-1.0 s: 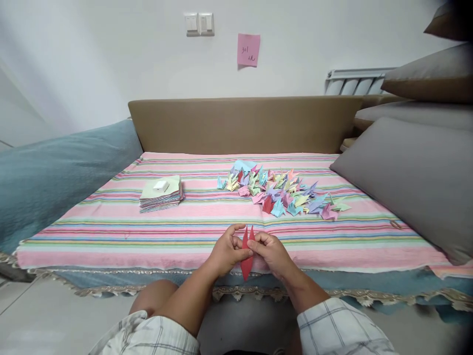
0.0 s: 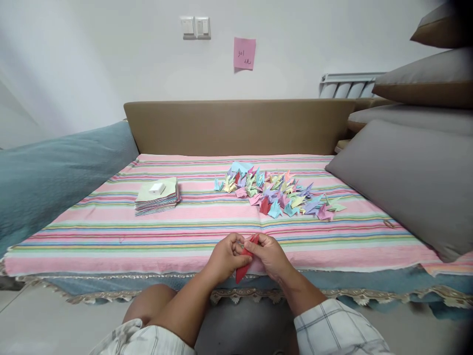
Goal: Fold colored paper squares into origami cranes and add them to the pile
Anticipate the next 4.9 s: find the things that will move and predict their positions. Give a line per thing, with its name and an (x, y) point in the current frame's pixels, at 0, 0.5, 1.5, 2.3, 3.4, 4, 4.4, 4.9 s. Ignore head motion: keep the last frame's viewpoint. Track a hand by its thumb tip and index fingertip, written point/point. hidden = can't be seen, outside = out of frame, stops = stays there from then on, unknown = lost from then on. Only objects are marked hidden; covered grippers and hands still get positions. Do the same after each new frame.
red origami paper: (246, 258) (248, 260) (241, 245) stops
left hand: (254, 259)/(246, 244) (257, 261)/(245, 254) (246, 239)/(238, 239) (235, 252)/(242, 243) (238, 245)/(239, 248) stops
right hand: (245, 242)/(247, 247) (252, 232)/(249, 241) (244, 235)/(247, 229) (246, 246)/(238, 245) (243, 243)/(241, 244) (242, 243)/(242, 243) (242, 245)/(240, 243) (241, 240)/(241, 243)

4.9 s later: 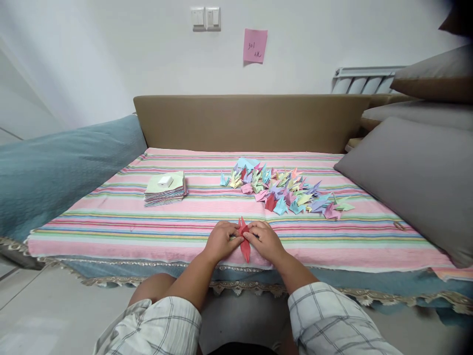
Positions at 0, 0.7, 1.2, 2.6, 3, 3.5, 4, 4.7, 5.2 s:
red origami paper: (244, 240) (244, 241) (244, 241) (244, 238) (249, 228) (238, 232) (243, 239) (244, 236) (241, 228)
left hand: (243, 238)/(241, 239) (240, 233)/(237, 239) (240, 235)/(243, 226) (244, 234)/(242, 223) (244, 229)/(241, 228) (236, 222)/(233, 227) (241, 233)/(239, 232) (245, 242)/(243, 239) (240, 233)/(239, 239)
right hand: (245, 234)/(245, 236) (244, 228)/(248, 235) (244, 229)/(248, 233) (246, 232)/(245, 227) (248, 224)/(250, 223) (251, 232)/(238, 228) (247, 236)/(241, 235) (247, 238)/(242, 238) (245, 231)/(244, 235)

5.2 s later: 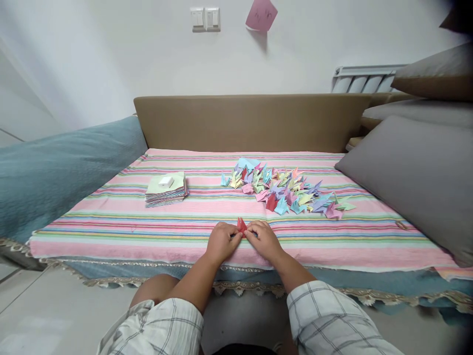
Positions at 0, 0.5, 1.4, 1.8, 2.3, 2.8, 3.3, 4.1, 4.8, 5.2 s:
left hand: (241, 234)/(241, 239) (241, 234)/(241, 231) (241, 235)/(241, 225) (240, 236)/(235, 222) (244, 232)/(231, 212) (247, 234)/(242, 228) (242, 237)/(244, 233) (252, 238)/(249, 231) (254, 239)/(249, 236) (251, 238)/(248, 235)
right hand: (246, 232)/(245, 235) (246, 231)/(248, 232) (245, 232)/(241, 227) (246, 232)/(243, 222) (248, 230)/(245, 223) (248, 231)/(247, 230) (252, 239)/(251, 235) stops

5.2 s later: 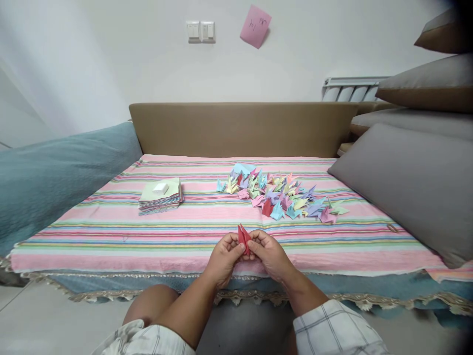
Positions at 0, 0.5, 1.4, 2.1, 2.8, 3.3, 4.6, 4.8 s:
red origami paper: (244, 239) (246, 239) (246, 239) (241, 237) (245, 235) (249, 238) (254, 240) (251, 242)
left hand: (247, 245)/(244, 242) (247, 245)/(244, 244) (248, 244)/(244, 243) (246, 242)/(241, 242) (246, 245)/(242, 242) (247, 246)/(246, 239) (249, 251)/(257, 238) (249, 251)/(249, 231)

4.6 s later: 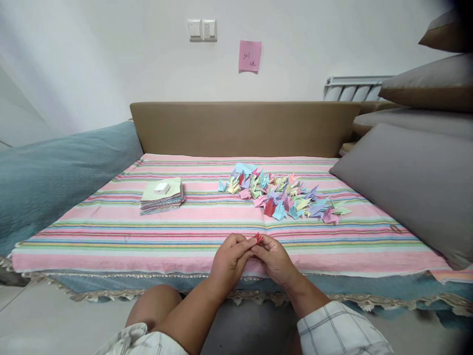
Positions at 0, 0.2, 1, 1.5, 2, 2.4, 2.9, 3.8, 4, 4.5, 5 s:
red origami paper: (257, 241) (254, 242) (256, 243) (255, 244) (254, 244) (254, 244) (254, 247) (248, 244) (241, 238) (241, 246) (244, 251)
left hand: (252, 251)/(260, 238) (251, 251)/(252, 231) (251, 249)/(252, 248) (250, 248)/(252, 247) (248, 247)/(245, 241) (247, 248)/(246, 245) (248, 249)/(256, 245) (253, 251)/(247, 241) (247, 243)/(240, 238) (244, 244)/(245, 244) (247, 251)/(252, 247)

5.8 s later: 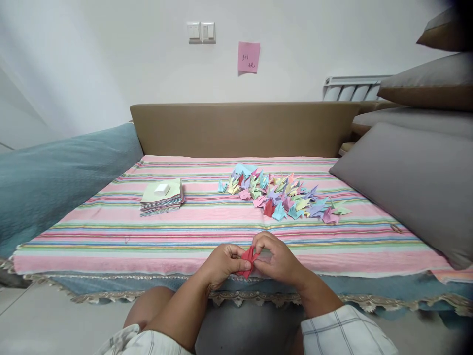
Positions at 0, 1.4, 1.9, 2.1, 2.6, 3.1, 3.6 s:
red origami paper: (248, 261) (242, 246) (238, 240) (237, 239) (241, 242) (246, 237) (243, 237)
left hand: (254, 266)/(250, 263) (246, 244)/(243, 245) (242, 237)/(240, 238) (242, 237)/(239, 240) (244, 235)/(244, 243) (242, 235)/(242, 242) (240, 236)/(234, 234)
right hand: (257, 259)/(257, 256) (251, 248)/(250, 247) (240, 251)/(239, 244) (240, 248)/(243, 253) (237, 252)/(240, 259) (241, 246)/(239, 252) (244, 247)/(244, 240)

